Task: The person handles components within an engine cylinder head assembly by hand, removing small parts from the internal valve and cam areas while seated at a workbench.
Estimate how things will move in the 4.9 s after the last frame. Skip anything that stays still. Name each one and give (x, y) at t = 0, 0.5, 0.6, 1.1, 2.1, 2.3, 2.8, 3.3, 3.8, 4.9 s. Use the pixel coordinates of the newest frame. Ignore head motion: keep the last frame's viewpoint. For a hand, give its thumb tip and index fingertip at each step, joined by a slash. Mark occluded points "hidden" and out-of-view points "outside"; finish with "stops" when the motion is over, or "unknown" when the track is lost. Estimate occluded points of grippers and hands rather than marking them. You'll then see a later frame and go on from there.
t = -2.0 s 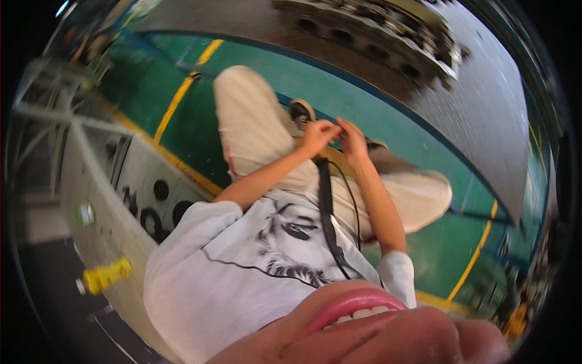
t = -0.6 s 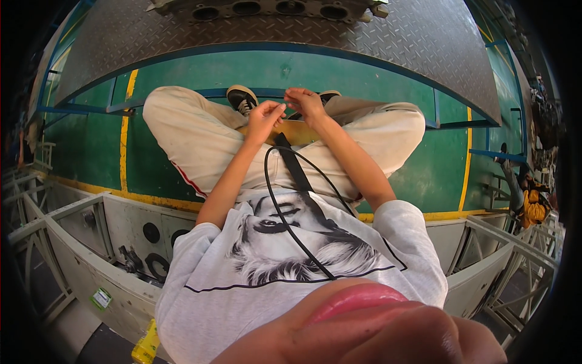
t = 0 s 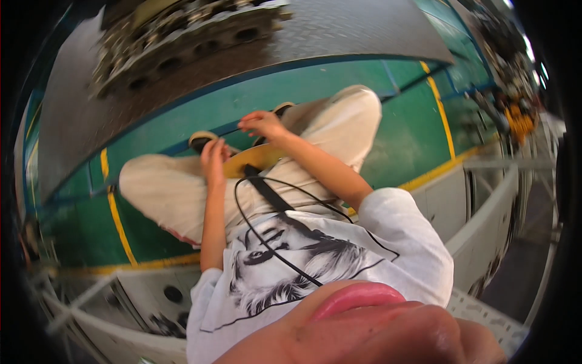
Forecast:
left hand: (220, 141)/(221, 140) (204, 140)/(207, 143) (204, 140)/(206, 143) (208, 143)/(210, 146) (225, 153)/(225, 156) (225, 153)/(225, 154) (224, 152)/(224, 152) (230, 152)/(229, 153) (236, 152)/(233, 153) (243, 157)/(239, 156)
right hand: (243, 124)/(244, 122) (235, 145)/(233, 141) (235, 146)/(234, 145) (236, 152)/(241, 153) (237, 126)/(237, 131) (238, 124)/(239, 130) (239, 122)/(237, 127) (245, 117)/(241, 124) (244, 120)/(244, 123) (268, 120)/(264, 123)

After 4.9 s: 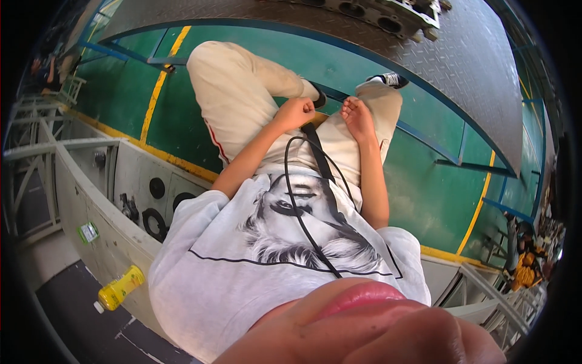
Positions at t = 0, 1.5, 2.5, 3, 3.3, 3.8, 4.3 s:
left hand: (312, 114)/(310, 112) (328, 79)/(328, 83) (324, 74)/(326, 77) (319, 68)/(318, 73) (311, 65)/(309, 69) (317, 56)/(318, 59) (290, 46)/(292, 50)
right hand: (354, 101)/(349, 101) (365, 85)/(362, 87) (359, 82)/(360, 87) (357, 82)/(355, 86) (347, 87)/(348, 88) (349, 82)/(351, 83) (311, 78)/(314, 79)

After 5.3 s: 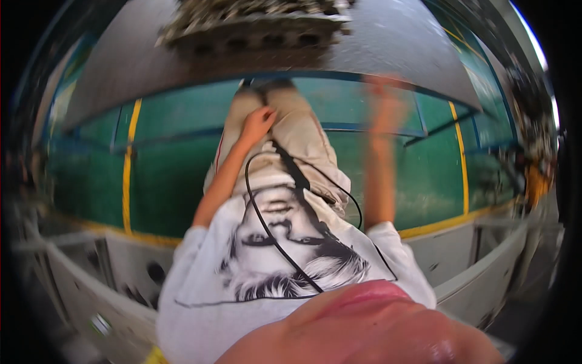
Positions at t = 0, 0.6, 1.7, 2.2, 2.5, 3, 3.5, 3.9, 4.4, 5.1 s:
left hand: (274, 115)/(272, 113) (261, 115)/(266, 114) (274, 108)/(267, 92) (264, 111)/(264, 104) (266, 109)/(265, 107) (267, 110)/(266, 111) (267, 112)/(265, 112) stops
right hand: (377, 86)/(377, 85) (234, 125)/(235, 120) (276, 105)/(275, 110) (267, 106)/(269, 109) (269, 103)/(270, 105) (279, 95)/(279, 98) (286, 95)/(285, 98) (288, 94)/(287, 97) stops

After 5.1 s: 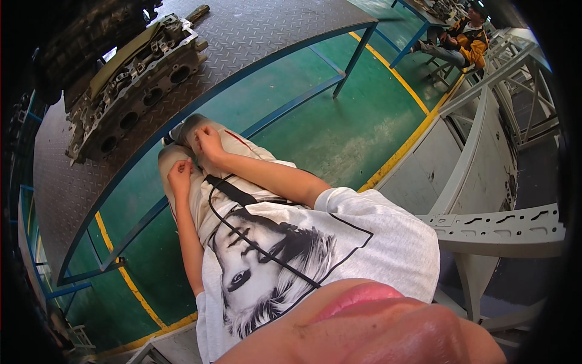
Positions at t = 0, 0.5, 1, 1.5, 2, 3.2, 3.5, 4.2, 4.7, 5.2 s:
left hand: (189, 159)/(190, 164) (187, 159)/(189, 164) (186, 159)/(187, 162) (187, 160)/(187, 161) (186, 160)/(187, 162) (188, 161)/(188, 163) (192, 160)/(189, 162) (181, 157)/(181, 160) (142, 124)/(142, 131) (145, 116)/(144, 122)
right hand: (196, 130)/(197, 134) (196, 128)/(196, 132) (196, 128)/(197, 131) (199, 126)/(200, 128) (200, 125)/(201, 127) (200, 126)/(201, 128) (201, 125)/(201, 124) (195, 123)/(197, 126) (178, 87)/(180, 90) (173, 78)/(176, 82)

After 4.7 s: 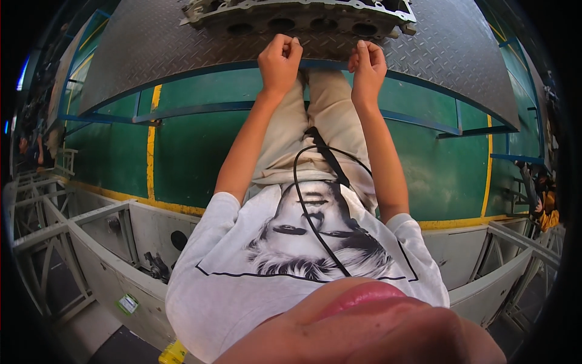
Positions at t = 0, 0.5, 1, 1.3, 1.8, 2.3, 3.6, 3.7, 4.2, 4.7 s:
left hand: (298, 41)/(292, 48) (302, 34)/(297, 38) (302, 32)/(298, 35) (299, 39)/(295, 42) (304, 38)/(300, 40) (312, 42)/(313, 43) (317, 41)/(318, 42) (319, 40)/(320, 42) (310, 47)/(311, 49) (296, 36)/(298, 39)
right hand: (362, 43)/(359, 46) (358, 27)/(356, 32) (359, 30)/(357, 38) (356, 37)/(357, 43) (355, 33)/(360, 39) (349, 38)/(347, 39) (347, 38)/(345, 38) (346, 37)/(344, 37) (354, 37)/(351, 39) (364, 33)/(360, 35)

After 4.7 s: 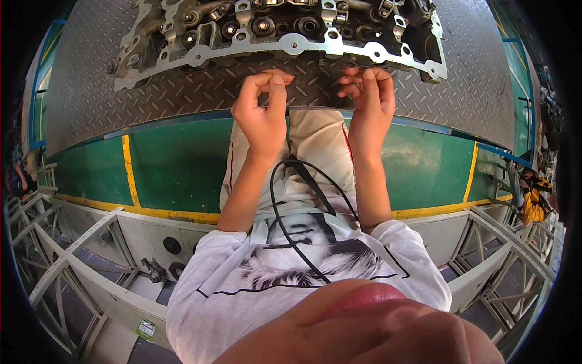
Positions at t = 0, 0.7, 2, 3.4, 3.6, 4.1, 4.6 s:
left hand: (277, 78)/(279, 81) (283, 67)/(278, 73) (304, 92)/(300, 90) (296, 91)/(297, 89) (298, 90)/(299, 88) (271, 104)/(277, 101) (288, 148)/(290, 141)
right hand: (371, 73)/(364, 72) (361, 72)/(361, 76) (315, 108)/(322, 103) (313, 115)/(317, 111) (312, 118)/(316, 115) (288, 142)/(292, 141) (303, 156)/(308, 155)

